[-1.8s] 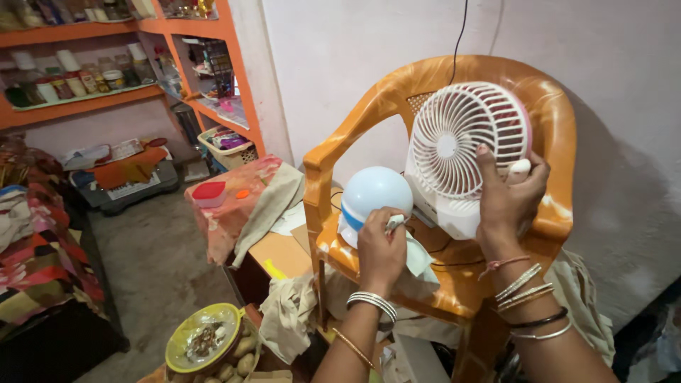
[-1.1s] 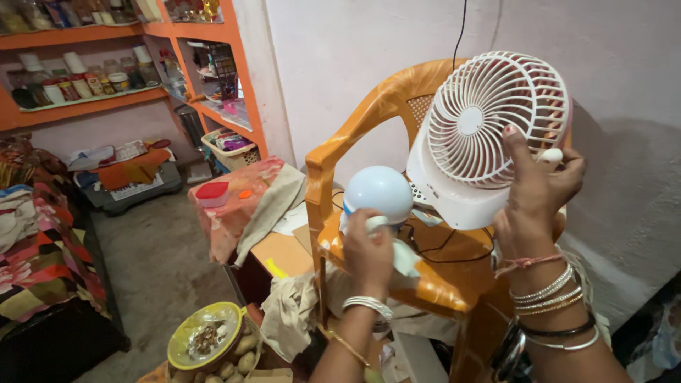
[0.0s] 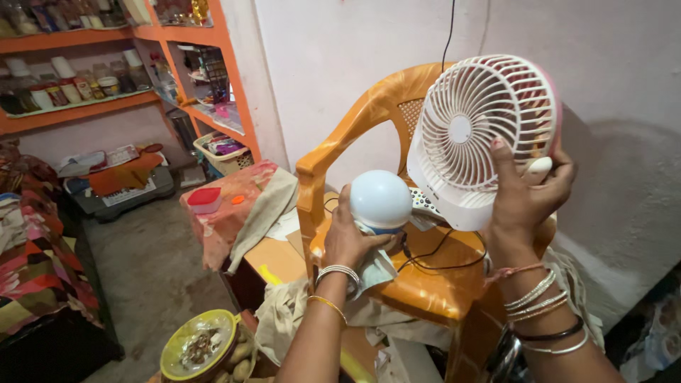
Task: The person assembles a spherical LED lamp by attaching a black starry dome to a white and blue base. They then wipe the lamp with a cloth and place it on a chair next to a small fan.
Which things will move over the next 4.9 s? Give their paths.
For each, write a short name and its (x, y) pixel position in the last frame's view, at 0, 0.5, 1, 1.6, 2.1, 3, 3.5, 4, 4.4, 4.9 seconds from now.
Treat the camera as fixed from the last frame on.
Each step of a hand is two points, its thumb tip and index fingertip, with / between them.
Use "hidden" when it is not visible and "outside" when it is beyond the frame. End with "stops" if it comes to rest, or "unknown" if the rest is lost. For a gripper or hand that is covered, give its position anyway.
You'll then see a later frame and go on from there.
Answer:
white and pink fan: (481, 143) (466, 136) (507, 107) (500, 127) (458, 145) (395, 164) (390, 189) (375, 195) stops
white and blue spherical lamp: (380, 204) (338, 189) (368, 200) (418, 211) stops
pale wiping cloth: (375, 268) (351, 260) (379, 273) (414, 271) (363, 268) (345, 252) (334, 243) (337, 254) stops
black charger cord: (330, 203) (330, 203) (330, 203) (330, 203) (332, 214) (266, 202) (272, 220) (276, 226) stops
left hand: (389, 242)/(342, 184) (361, 219)/(293, 175) (390, 225)/(327, 192) (398, 221)/(385, 191) (364, 228)/(365, 225) (326, 217)/(331, 212) (332, 234)/(338, 215) (328, 238)/(332, 231) (327, 243)/(332, 232) (336, 235)/(336, 228)
right hand: (500, 140)/(545, 142) (505, 144)/(528, 145) (553, 121)/(583, 120) (546, 132)/(571, 133) (512, 144)/(517, 147) (437, 157)/(442, 155) (413, 188)/(438, 193) (380, 196)/(413, 192) (358, 206)/(387, 197) (361, 200)/(391, 197)

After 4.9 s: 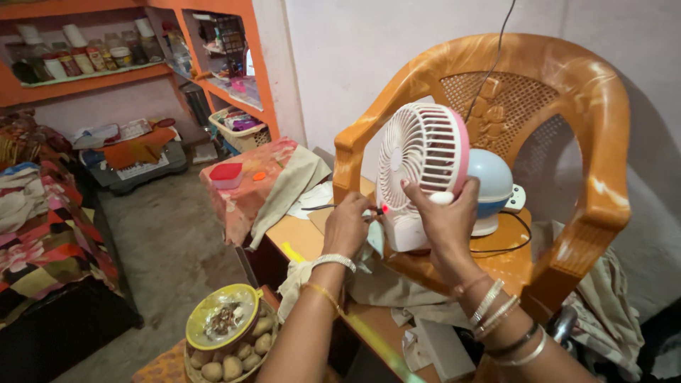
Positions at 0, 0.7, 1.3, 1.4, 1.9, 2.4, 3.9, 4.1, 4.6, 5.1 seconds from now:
white and pink fan: (419, 176) (420, 176) (419, 164) (424, 162) (419, 161) (431, 164) (442, 169) (446, 170) (446, 166) (444, 165)
white and blue spherical lamp: (487, 189) (487, 189) (473, 185) (470, 185) (486, 197) (498, 211) (593, 156) (595, 155) (558, 171) (583, 159)
pale wiping cloth: (372, 238) (389, 255) (398, 262) (400, 264) (390, 259) (402, 254) (423, 261) (425, 264) (407, 262) (410, 265)
black charger cord: (321, 207) (340, 187) stops
left hand: (374, 216)/(373, 209) (423, 248)/(375, 213) (414, 232)/(378, 205) (417, 234)/(383, 201) (396, 232)/(379, 210) (405, 226)/(398, 217) (421, 237)/(419, 229) (419, 245)/(418, 234) (414, 236)/(395, 219) (410, 234)/(399, 230)
right hand: (411, 181)/(440, 179) (423, 233)/(419, 214) (453, 195)/(514, 164) (450, 195)/(507, 156) (484, 198)/(541, 171) (559, 206)/(513, 197) (618, 157)/(596, 115) (595, 153)/(593, 108) (526, 169)/(546, 126) (613, 163)/(555, 136)

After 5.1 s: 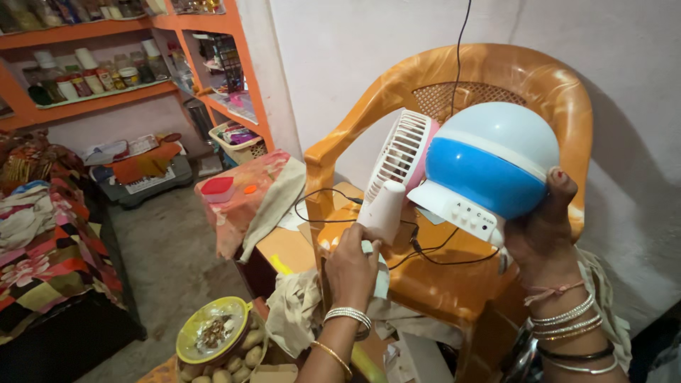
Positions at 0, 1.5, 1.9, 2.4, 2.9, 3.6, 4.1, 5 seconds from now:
white and blue spherical lamp: (490, 170) (481, 175) (468, 206) (457, 225) (457, 226) (457, 226) (453, 224) (459, 216)
pale wiping cloth: (379, 274) (413, 366) (396, 299) (416, 286) (412, 291) (413, 289) (411, 287) (322, 309)
black USB cable: (442, 261) (399, 287) (383, 254) (381, 251) (378, 245) (383, 243) (382, 243) (354, 244)
left hand: (380, 242)/(368, 238) (430, 336)/(426, 325) (380, 247)/(383, 244) (429, 264)/(419, 247) (419, 269)/(411, 258) (416, 270)/(412, 257) (413, 271)/(409, 263) (311, 267)/(303, 266)
right hand: (562, 169)/(514, 141) (515, 175)/(524, 143) (508, 207)/(496, 177) (492, 223)/(482, 196) (488, 226)/(488, 199) (482, 231)/(491, 193) (470, 232)/(495, 194) (444, 223)/(503, 189)

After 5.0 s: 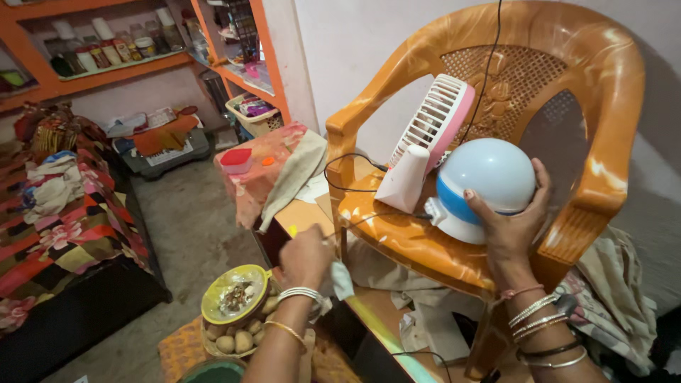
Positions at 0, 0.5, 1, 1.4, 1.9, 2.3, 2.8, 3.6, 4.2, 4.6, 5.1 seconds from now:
white and pink fan: (426, 141) (426, 141) (426, 141) (426, 141) (426, 141) (426, 141) (426, 141) (404, 142) (398, 141) (400, 141) (393, 136)
white and blue spherical lamp: (482, 188) (470, 187) (472, 175) stops
pale wiping cloth: (338, 279) (271, 173) (411, 200) (330, 199) (319, 233) (324, 276) (348, 259) (336, 257) (375, 239) (374, 232) (369, 229)
black USB cable: (372, 216) (300, 154) (424, 138) (393, 246) (364, 222) (403, 233) (375, 236) (386, 275) (401, 269) stops
left hand: (328, 238)/(320, 238) (244, 116)/(238, 113) (406, 121)/(410, 102) (295, 138)/(300, 130) (331, 200)/(346, 195) (343, 238)/(347, 228) (352, 228)/(356, 207) (343, 220)/(343, 207) (372, 202)/(373, 204) (372, 193)/(375, 190) (368, 198)/(370, 199)
right hand: (466, 196)/(530, 161) (447, 195)/(509, 150) (431, 165)/(412, 161) (416, 287)/(409, 299) (408, 215)/(381, 230) (390, 211)/(377, 225) (374, 226)/(379, 207) (411, 195)/(433, 175) (415, 200)/(437, 169) (413, 200)/(442, 167) (399, 200)/(437, 163)

